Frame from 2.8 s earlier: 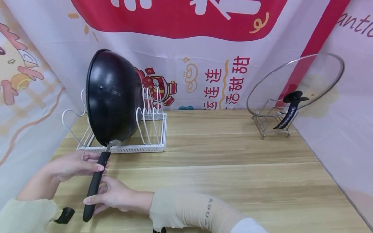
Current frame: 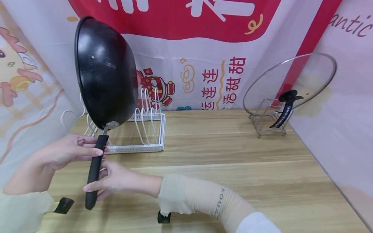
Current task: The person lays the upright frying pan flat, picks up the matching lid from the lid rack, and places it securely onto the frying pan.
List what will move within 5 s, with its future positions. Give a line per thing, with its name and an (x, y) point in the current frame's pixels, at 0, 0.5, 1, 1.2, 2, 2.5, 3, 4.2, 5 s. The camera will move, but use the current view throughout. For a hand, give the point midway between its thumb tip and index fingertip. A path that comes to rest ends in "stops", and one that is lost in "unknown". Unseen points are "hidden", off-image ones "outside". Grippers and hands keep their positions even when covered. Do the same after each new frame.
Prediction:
black frying pan: (106, 74) (111, 71) (110, 65) (112, 62) (116, 56) (126, 52) (136, 52) (144, 52) (147, 53)
left hand: (101, 149) (102, 144) (102, 142) (104, 140) (105, 135) (110, 130) (114, 128) (126, 123) (137, 124)
right hand: (85, 182) (88, 179) (89, 176) (89, 175) (90, 171) (95, 166) (98, 164) (110, 162) (118, 160)

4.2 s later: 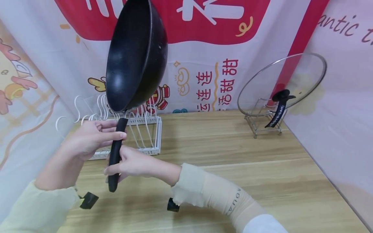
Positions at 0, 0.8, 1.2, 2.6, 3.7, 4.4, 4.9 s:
black frying pan: (136, 57) (138, 58) (142, 60) (156, 72) (173, 81) (185, 86) (191, 90)
left hand: (120, 128) (131, 129) (136, 128) (155, 137) (174, 142) (185, 145) (192, 146)
right hand: (105, 168) (112, 166) (116, 165) (139, 174) (164, 180) (178, 180) (185, 182)

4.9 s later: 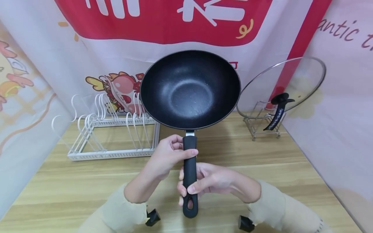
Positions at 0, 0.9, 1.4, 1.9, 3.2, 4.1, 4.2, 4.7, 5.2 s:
black frying pan: (190, 91) (192, 100) (191, 103) (192, 106) (193, 115) (192, 120) (192, 120) (193, 123) (193, 124)
left hand: (190, 148) (192, 153) (193, 154) (194, 155) (194, 162) (194, 166) stops
right hand: (182, 185) (186, 189) (188, 190) (190, 190) (189, 195) (189, 198) stops

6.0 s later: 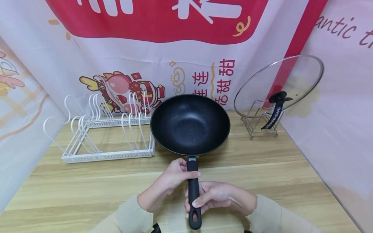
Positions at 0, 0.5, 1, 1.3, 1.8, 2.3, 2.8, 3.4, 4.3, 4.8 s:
left hand: (191, 170) (191, 171) (191, 171) (191, 172) (190, 171) (189, 169) (189, 170) (185, 170) (183, 174) (179, 169)
right hand: (187, 200) (187, 201) (187, 202) (187, 202) (186, 201) (182, 199) (179, 198) (181, 203) (197, 191) (212, 166)

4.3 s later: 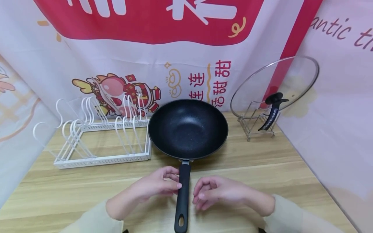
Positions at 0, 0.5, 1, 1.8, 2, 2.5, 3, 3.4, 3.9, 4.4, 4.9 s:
left hand: (179, 179) (175, 173) (184, 152) (216, 120) (224, 114) (241, 112) (248, 114) (252, 116) (252, 113) (259, 114) (257, 114)
right hand: (194, 195) (209, 169) (227, 149) (260, 131) (267, 131) (267, 132) (262, 133) (259, 133) stops

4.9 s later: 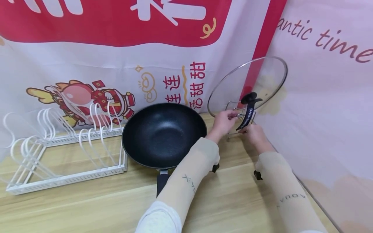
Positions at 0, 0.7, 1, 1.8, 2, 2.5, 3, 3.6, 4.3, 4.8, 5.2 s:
small metal wire lid rack: (238, 123) (238, 124) (238, 124) (238, 126) (237, 126) (237, 127) (237, 128) (237, 129) stops
left hand: (234, 115) (234, 117) (233, 117) (234, 118) (234, 119) (234, 120) (233, 120) (233, 121) stops
right hand: (235, 133) (236, 134) (236, 136) (235, 137) (235, 138) (234, 139) (236, 139) (239, 139) stops

